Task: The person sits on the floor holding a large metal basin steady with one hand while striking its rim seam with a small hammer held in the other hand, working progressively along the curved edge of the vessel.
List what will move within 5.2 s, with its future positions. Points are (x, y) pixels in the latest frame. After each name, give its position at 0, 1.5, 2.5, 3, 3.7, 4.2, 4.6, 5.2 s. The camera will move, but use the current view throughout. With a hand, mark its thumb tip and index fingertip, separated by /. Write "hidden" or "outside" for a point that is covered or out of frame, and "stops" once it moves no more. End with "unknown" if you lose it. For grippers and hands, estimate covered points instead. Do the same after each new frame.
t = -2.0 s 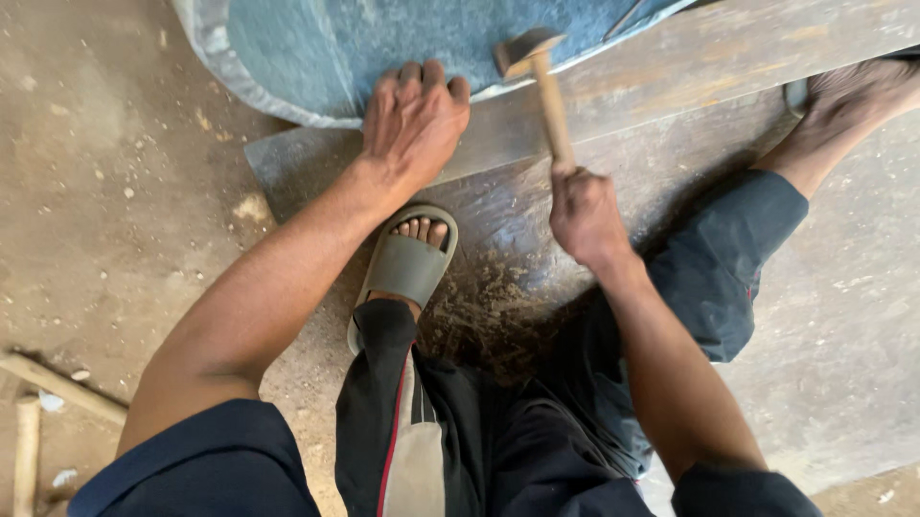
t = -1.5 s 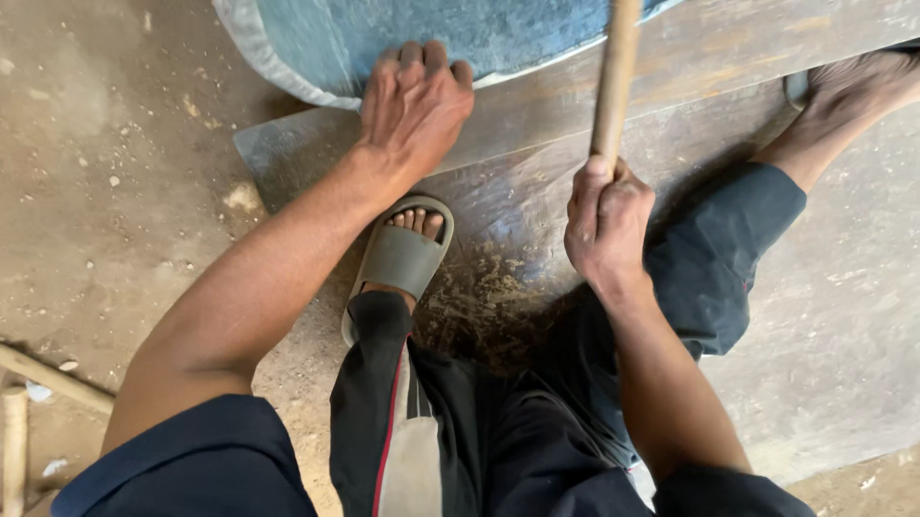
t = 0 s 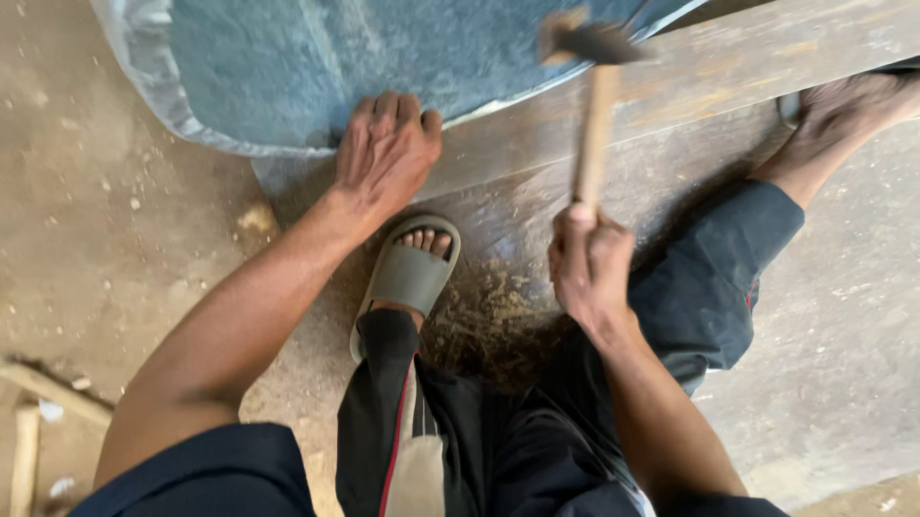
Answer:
large blue-grey metal basin: (374, 50) (375, 69) (383, 55) (364, 67) (361, 80) (384, 54) (382, 53) (387, 62)
small wooden-handled hammer: (595, 132) (612, 118) (534, 130) (524, 138) (588, 178) (514, 142) (527, 118) (513, 139)
left hand: (407, 135)/(408, 127) (408, 132)/(409, 122) (410, 131)/(413, 120) (383, 145)/(384, 133) (394, 137)/(390, 134) (387, 139)/(390, 126) stops
right hand: (568, 202)/(553, 238) (576, 176)/(565, 208) (541, 188)/(554, 226) (535, 184)/(535, 211) (549, 228)/(533, 240) (521, 209)/(518, 252) (531, 193)/(523, 231) (523, 195)/(523, 237)

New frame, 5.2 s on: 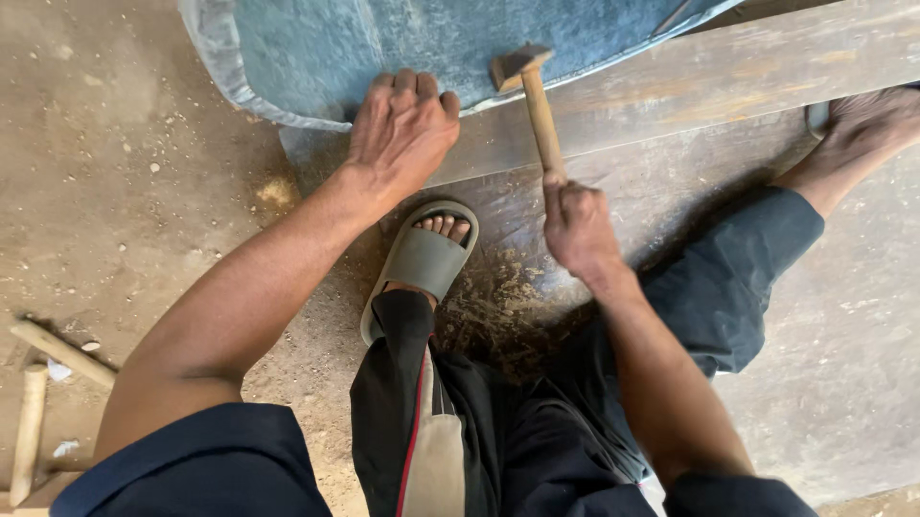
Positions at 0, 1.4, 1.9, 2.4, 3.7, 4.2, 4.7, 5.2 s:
large blue-grey metal basin: (424, 39) (395, 52) (382, 63) (411, 38) (402, 48) (390, 43) (387, 47) (379, 56)
small wooden-handled hammer: (543, 126) (539, 137) (604, 186) (531, 128) (527, 136) (522, 140) (504, 174) (562, 130)
left hand: (420, 116)/(422, 104) (411, 125)/(409, 119) (409, 125)/(407, 124) (411, 122)/(411, 118) (413, 129)/(415, 117) (394, 129)/(393, 120) stops
right hand: (550, 184)/(544, 226) (536, 208)/(528, 238) (530, 223)/(522, 250) (536, 198)/(537, 242) (528, 193)/(535, 235) (529, 183)/(534, 213) (510, 234)/(504, 266) (542, 207)/(528, 230)

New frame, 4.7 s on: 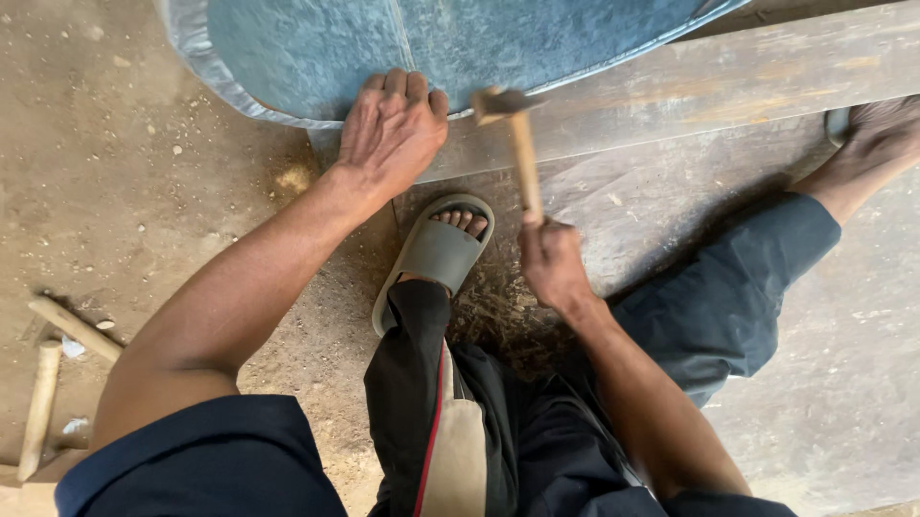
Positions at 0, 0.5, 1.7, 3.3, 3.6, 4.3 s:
large blue-grey metal basin: (417, 37) (407, 46) (435, 38) outside outside outside
small wooden-handled hammer: (525, 169) (587, 126) (534, 134) (853, 83) (767, 120) (667, 214)
right hand: (528, 229)/(520, 261) (564, 202)/(548, 225) (535, 194)/(540, 238) outside/(879, 115) (699, 50)/(717, 51) (609, 232)/(610, 244)

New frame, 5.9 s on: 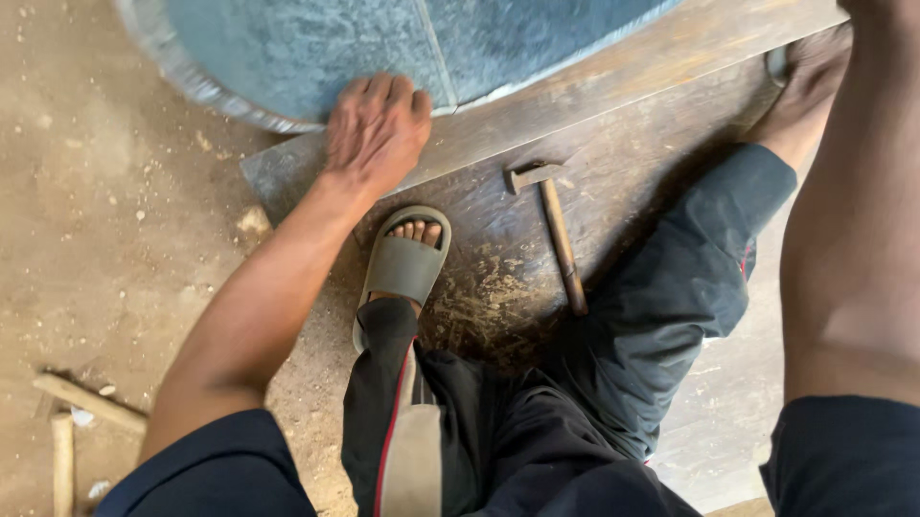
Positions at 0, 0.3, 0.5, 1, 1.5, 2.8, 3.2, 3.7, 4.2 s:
large blue-grey metal basin: (395, 40) (423, 12) (416, 17) (379, 24) (416, 12) (437, 12) (454, 1) (460, 16) (450, 7)
small wooden-handled hammer: (558, 233) (558, 233) (557, 229) (579, 197) (541, 131) (549, 86) (581, 57) (600, 66) (613, 62)
left hand: (408, 117)/(405, 114) (431, 81)/(429, 74) (424, 85)/(424, 75) (422, 86)/(422, 81) (424, 76)/(424, 74) (433, 80)/(433, 72) stops
right hand: outside (789, 18)/(780, 30) (558, 244)/(580, 237) (551, 245)/(569, 257) (544, 184)/(543, 212) (571, 138)/(577, 174) (588, 132)/(586, 159) (594, 121)/(591, 159) (593, 135)/(592, 175)

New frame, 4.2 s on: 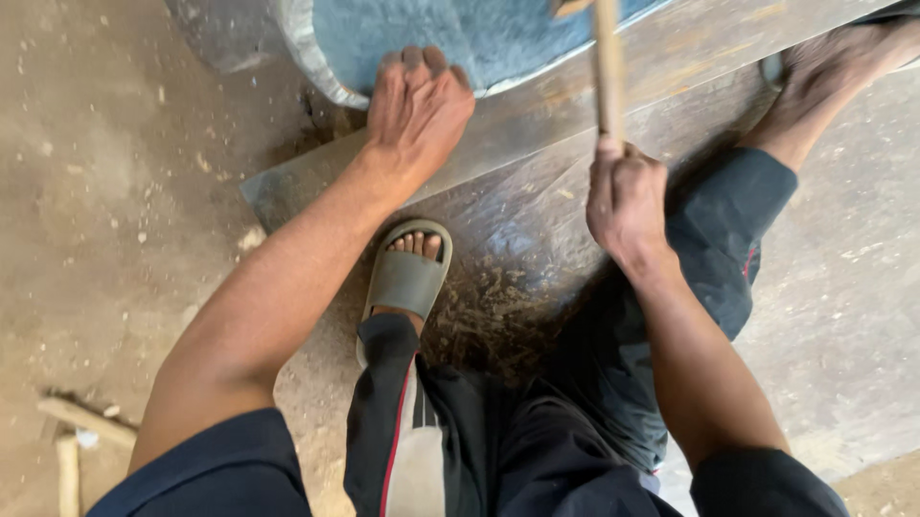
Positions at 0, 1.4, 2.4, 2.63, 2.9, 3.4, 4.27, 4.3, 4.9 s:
large blue-grey metal basin: (446, 29) (409, 36) (378, 67) (381, 56) (381, 49) (383, 57) (418, 29) (423, 27) (430, 31)
small wooden-handled hammer: (608, 78) (572, 132) (576, 105) (547, 86) (528, 95) (562, 114) (558, 96) (567, 85) (540, 113)
right hand: (592, 148)/(593, 186) (566, 189)/(557, 214) (559, 161)/(555, 195) (554, 156)/(558, 192) (547, 165)/(556, 196) (564, 174)/(555, 210) (562, 161)/(562, 203) (571, 156)/(568, 198) (555, 160)/(555, 199)

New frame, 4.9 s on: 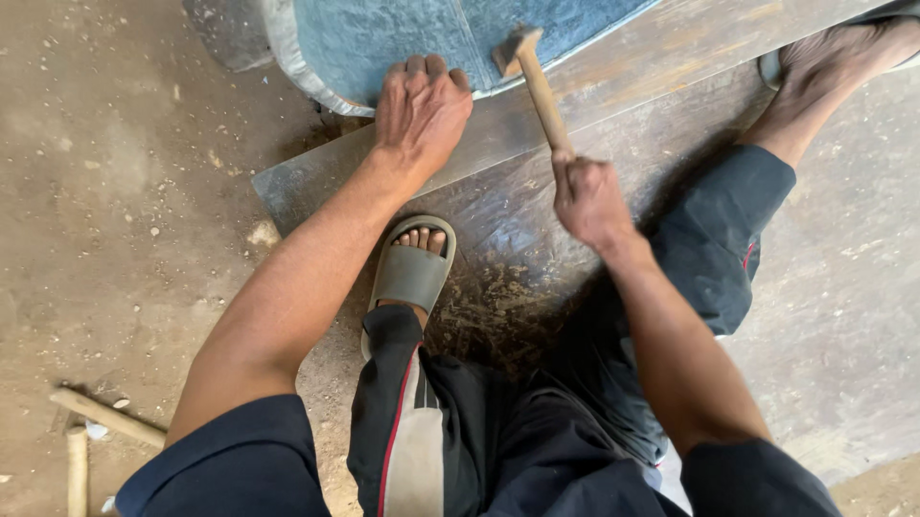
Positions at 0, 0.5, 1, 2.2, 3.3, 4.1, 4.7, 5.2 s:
large blue-grey metal basin: (438, 33) (442, 46) (419, 47) (356, 57) (382, 47) (383, 59) (411, 46) (390, 68)
small wooden-handled hammer: (545, 106) (569, 98) (558, 106) (520, 119) (540, 124) (564, 137) (547, 103) (582, 113)
left hand: (439, 101)/(440, 91) (443, 98)/(442, 90) (440, 102)/(440, 94) (413, 120)/(417, 101) (405, 121)/(404, 115) (415, 123)/(413, 119) (414, 117)/(415, 113) (417, 122)/(418, 112)
right hand: (560, 156)/(559, 195) (569, 151)/(575, 184) (558, 161)/(562, 197) (531, 168)/(546, 203) (543, 206)/(537, 232) (550, 204)/(543, 231) (551, 175)/(551, 218) (559, 171)/(555, 202)

